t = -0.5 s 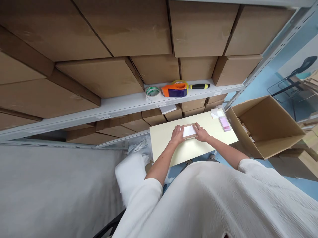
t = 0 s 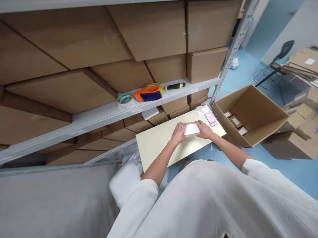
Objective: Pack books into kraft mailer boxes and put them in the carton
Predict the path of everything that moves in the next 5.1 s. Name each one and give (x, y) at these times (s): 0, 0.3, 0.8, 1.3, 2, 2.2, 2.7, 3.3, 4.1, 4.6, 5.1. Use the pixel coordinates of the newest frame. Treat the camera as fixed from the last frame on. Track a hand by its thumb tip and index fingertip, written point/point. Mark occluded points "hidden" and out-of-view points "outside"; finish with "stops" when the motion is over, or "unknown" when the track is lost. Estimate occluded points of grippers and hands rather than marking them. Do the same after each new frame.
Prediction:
kraft mailer box with white label: (192, 129) (216, 125) (253, 119) (248, 114) (234, 115) (231, 117) (220, 121) (212, 121) (212, 122) (212, 122) hidden
left hand: (184, 137)/(187, 126) (206, 131)/(212, 121) (239, 126)/(247, 113) (236, 119)/(245, 111) (229, 123)/(231, 119) (228, 124)/(229, 121) (218, 127)/(218, 125) (212, 128)/(211, 127) (223, 122)/(223, 121) (230, 116)/(231, 115) (230, 119)/(231, 117)
right hand: (198, 136)/(195, 121) (219, 133)/(219, 118) (251, 129)/(259, 114) (245, 125)/(252, 114) (231, 125)/(235, 119) (229, 126)/(232, 122) (218, 129)/(221, 126) (212, 130)/(211, 127) (227, 127)/(226, 127) (236, 121)/(234, 120) (236, 118)/(233, 117)

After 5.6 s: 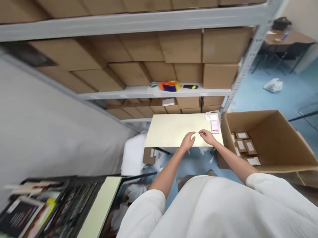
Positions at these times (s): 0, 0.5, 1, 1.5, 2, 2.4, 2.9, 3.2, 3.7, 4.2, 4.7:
small pink illustrated book: hidden outside outside outside outside outside outside outside outside (69, 154) (133, 140)
left hand: (194, 137)/(197, 132) (133, 167)/(136, 159) (79, 212)/(81, 202) outside/(39, 237) outside outside outside outside outside (55, 162)/(64, 156) (125, 140)/(130, 141)
right hand: (201, 134)/(199, 134) (140, 157)/(138, 158) (87, 192)/(86, 195) (49, 217)/(51, 218) outside outside outside outside outside (72, 151)/(74, 150) (135, 137)/(136, 137)

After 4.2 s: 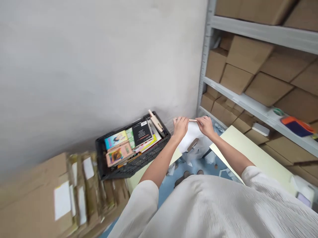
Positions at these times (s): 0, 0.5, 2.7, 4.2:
small pink illustrated book: (190, 120) (221, 141) (233, 144) (228, 139)
left hand: (188, 122)/(190, 120) (218, 137)/(218, 139) (224, 153)/(229, 149) (224, 139)/(224, 136)
right hand: (196, 122)/(194, 120) (227, 142)/(224, 141) (231, 152)/(233, 149) (229, 146)/(228, 145)

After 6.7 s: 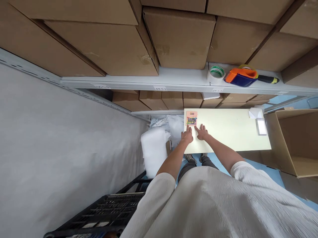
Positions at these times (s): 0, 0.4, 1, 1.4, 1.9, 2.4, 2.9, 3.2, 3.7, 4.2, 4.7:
black and yellow utility knife: (267, 79) (267, 79) (267, 79) (267, 79) (267, 79) (267, 79) (267, 120) (259, 131) (256, 133) (259, 136) (259, 136)
left hand: (192, 137)/(192, 128) (192, 136)/(191, 127) (194, 135)/(195, 125) (207, 129)/(210, 121) (228, 125)/(226, 122) (228, 125)/(226, 121) (230, 128)/(228, 125) (230, 131)/(228, 127) (226, 134)/(225, 131) (223, 129)/(222, 126) (216, 129)/(216, 126)
right hand: (198, 137)/(195, 126) (194, 137)/(194, 124) (206, 134)/(206, 124) (235, 116)/(232, 110) (262, 88)/(260, 81) (263, 82)/(262, 79) (260, 123)/(261, 122) (254, 135)/(255, 134) (252, 135)/(252, 134) (254, 99)/(252, 93) (241, 81)/(239, 74)

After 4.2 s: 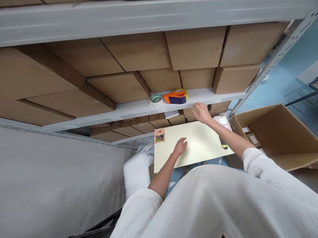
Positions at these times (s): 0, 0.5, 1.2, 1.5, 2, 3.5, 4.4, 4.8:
orange and blue tape dispenser: (175, 97) (175, 98) (199, 114) (210, 133) (214, 138) (210, 139) stops
left hand: (186, 142)/(187, 139) (179, 144)/(181, 141) (187, 143)/(189, 141) (192, 146)/(194, 143) (192, 148)/(193, 146) (166, 156)/(167, 152) (141, 192)/(140, 186) (137, 185)/(134, 181)
right hand: (193, 112)/(192, 107) (179, 100)/(178, 95) (201, 123)/(201, 118) (209, 137)/(210, 134) (211, 142)/(212, 140) (182, 142)/(182, 142) (140, 173)/(141, 171) (138, 166)/(138, 165)

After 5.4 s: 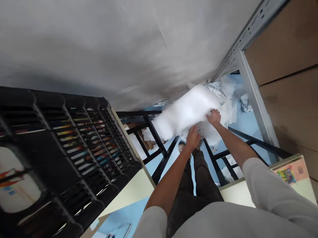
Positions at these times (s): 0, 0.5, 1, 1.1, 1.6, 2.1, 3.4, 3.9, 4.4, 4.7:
small pink illustrated book: (291, 174) (291, 174) (291, 174) (291, 174) (291, 174) (291, 174) (291, 174) (291, 174) (288, 172) (297, 198)
white foam wrap sheet: (206, 128) (204, 129) (206, 128) (207, 129) (252, 170) (262, 201) (257, 191) (253, 184) (253, 184) (249, 191)
left hand: (199, 133)/(199, 126) (197, 137)/(198, 131) (204, 142)/(207, 135) (205, 147)/(209, 139) (232, 192)/(241, 182) (250, 211)/(253, 200) (240, 198)/(250, 191) (235, 195)/(252, 192) (234, 193)/(250, 191) (234, 193)/(249, 189)
right hand: (206, 114)/(210, 112) (207, 113)/(206, 113) (214, 118)/(210, 113) (218, 122)/(215, 116) (262, 196)/(264, 180) (265, 232)/(265, 217) (266, 206)/(264, 197) (268, 170)/(269, 172) (270, 171)/(271, 171) (279, 200)/(276, 193)

